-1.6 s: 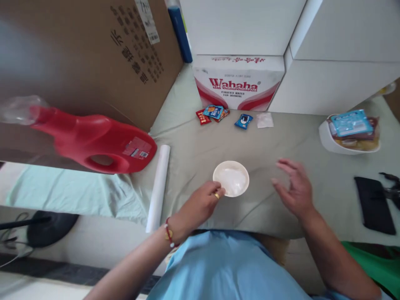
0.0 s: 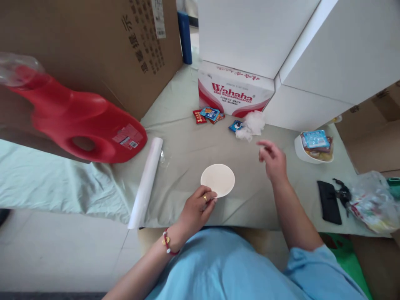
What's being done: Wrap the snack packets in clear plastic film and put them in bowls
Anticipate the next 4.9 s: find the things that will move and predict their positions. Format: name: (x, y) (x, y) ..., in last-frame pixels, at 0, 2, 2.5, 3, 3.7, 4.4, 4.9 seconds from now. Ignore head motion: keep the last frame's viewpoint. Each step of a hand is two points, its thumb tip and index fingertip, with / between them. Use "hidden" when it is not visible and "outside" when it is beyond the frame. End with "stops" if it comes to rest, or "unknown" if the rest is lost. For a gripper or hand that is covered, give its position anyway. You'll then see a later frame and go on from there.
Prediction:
roll of plastic film: (146, 183) hidden (151, 174) (134, 171) stops
clear plastic film piece: (244, 134) (244, 134) (244, 134) (244, 134) (243, 133) (231, 188) (226, 192)

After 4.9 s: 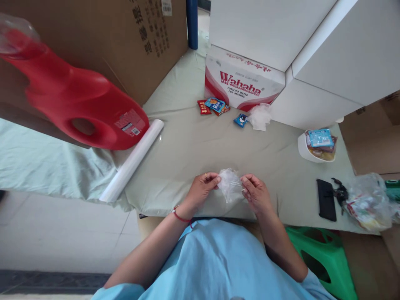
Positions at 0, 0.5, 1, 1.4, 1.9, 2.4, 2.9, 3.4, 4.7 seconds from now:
clear plastic film piece: (229, 185) (229, 191) (230, 194) (228, 191) (227, 187) (221, 178) (229, 180) (233, 183) (237, 178)
left hand: (223, 179)/(221, 180) (221, 183)/(221, 178) (224, 189)/(215, 175) (223, 199)/(223, 176) (213, 186)/(211, 186) (203, 182)/(197, 182) (227, 190)/(224, 188) (197, 184)/(190, 179) (214, 190)/(220, 190)
right hand: (242, 178)/(241, 182) (235, 185)/(233, 180) (241, 180)/(238, 179) (236, 191)/(231, 185) (238, 185)/(239, 189) (241, 188)/(241, 193) (242, 189)/(242, 194) (263, 187)/(262, 177) (253, 162)/(253, 169)

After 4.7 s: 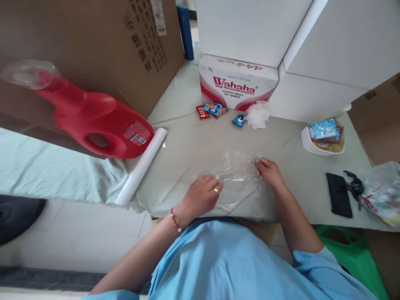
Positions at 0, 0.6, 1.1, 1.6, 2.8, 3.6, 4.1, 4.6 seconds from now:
clear plastic film piece: (238, 177) (227, 170) (228, 172) (225, 170) (230, 171) (223, 175) stops
light blue snack packet: (213, 107) (213, 107) (213, 107) (208, 112) (278, 158) (222, 164) stops
red snack packet: (202, 112) (202, 112) (202, 112) (202, 112) (202, 112) (202, 112) (202, 112) (209, 135)
left hand: (215, 189)/(221, 189) (214, 165)/(217, 153) (211, 164)/(208, 150) stops
right hand: (254, 160)/(255, 167) (240, 186)/(239, 167) (258, 168)/(253, 166) (207, 109)/(212, 109) (281, 161)/(275, 157) (224, 175)/(220, 163) (211, 139)/(205, 134) (207, 141)/(208, 134)

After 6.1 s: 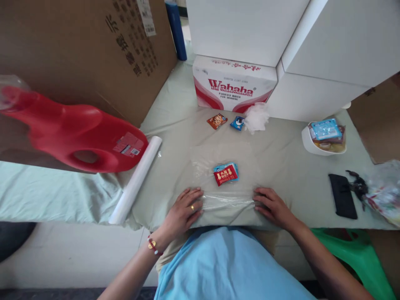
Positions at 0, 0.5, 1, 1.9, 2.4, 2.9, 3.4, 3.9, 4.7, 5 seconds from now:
clear plastic film piece: (227, 180) (224, 171) (220, 169) (217, 166) (223, 172) (226, 172) (228, 170) (218, 169) (225, 166) (224, 188)
light blue snack packet: (226, 169) (226, 169) (224, 173) (230, 177) (224, 173) (223, 173) (225, 171) (218, 169) (225, 166) (224, 188)
red snack packet: (226, 174) (226, 174) (223, 173) (229, 173) (222, 173) (221, 174) (222, 170) (216, 169) hidden hidden
left hand: (202, 212)/(205, 206) (195, 168)/(195, 170) (197, 179)/(204, 172) (222, 179)/(227, 174) (180, 166)/(187, 164) (211, 173)/(209, 176) (227, 185)/(229, 168) (225, 185)/(228, 174) (196, 194)/(199, 191) (220, 188)/(216, 181)
right hand: (257, 207)/(253, 201) (250, 161)/(248, 165) (231, 174)/(224, 172) (226, 166)/(220, 166) (226, 180)/(217, 178) unknown

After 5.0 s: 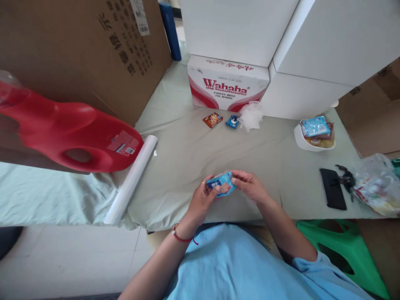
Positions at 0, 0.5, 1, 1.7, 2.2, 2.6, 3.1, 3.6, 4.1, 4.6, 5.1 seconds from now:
clear plastic film piece: (221, 184) (270, 143) (274, 119) stops
light blue snack packet: (221, 184) (270, 143) (274, 119) stops
white tub of snack packets: (315, 134) (315, 134) (315, 134) (317, 136) (332, 123) (333, 112) stops
clear plastic film piece: hidden hidden hidden hidden hidden hidden (244, 123) (248, 121) (244, 176) (232, 181) (227, 182)
left hand: (217, 184)/(213, 178) (215, 181)/(212, 179) (195, 194)/(196, 192) (197, 194)/(197, 192) (197, 194)/(196, 192) (196, 195)/(195, 193) (197, 195)/(197, 192) (198, 195)/(200, 193) (215, 195)/(216, 197) (217, 189)/(214, 191) (220, 193)/(219, 197)
right hand: (232, 178)/(226, 174) (273, 146)/(270, 147) (277, 115)/(280, 118) (308, 147)/(309, 148) (324, 134)/(326, 135) (320, 120)/(322, 122) (317, 128)/(315, 126) (246, 133)/(245, 131) (250, 181)/(252, 183) (243, 192)/(244, 193) (227, 196)/(231, 187)

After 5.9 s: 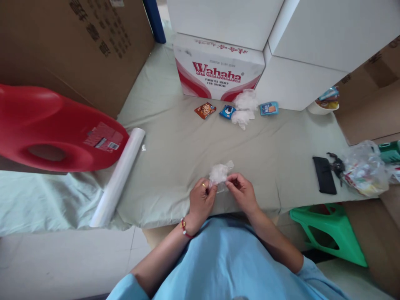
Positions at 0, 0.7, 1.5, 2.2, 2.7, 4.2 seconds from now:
clear plastic film piece: (220, 173) (221, 177) (216, 167) (222, 171) (218, 165) (222, 153)
left hand: (215, 182)/(209, 195) (215, 179)/(214, 184) (177, 165)/(178, 171) (183, 167)/(181, 172) (175, 130)/(173, 132) (180, 143)/(191, 141)
right hand: (225, 182)/(227, 182) (227, 187)/(225, 180) (246, 174)/(247, 178) (254, 178)/(254, 178) (252, 184)/(253, 184) (278, 162)/(271, 163)

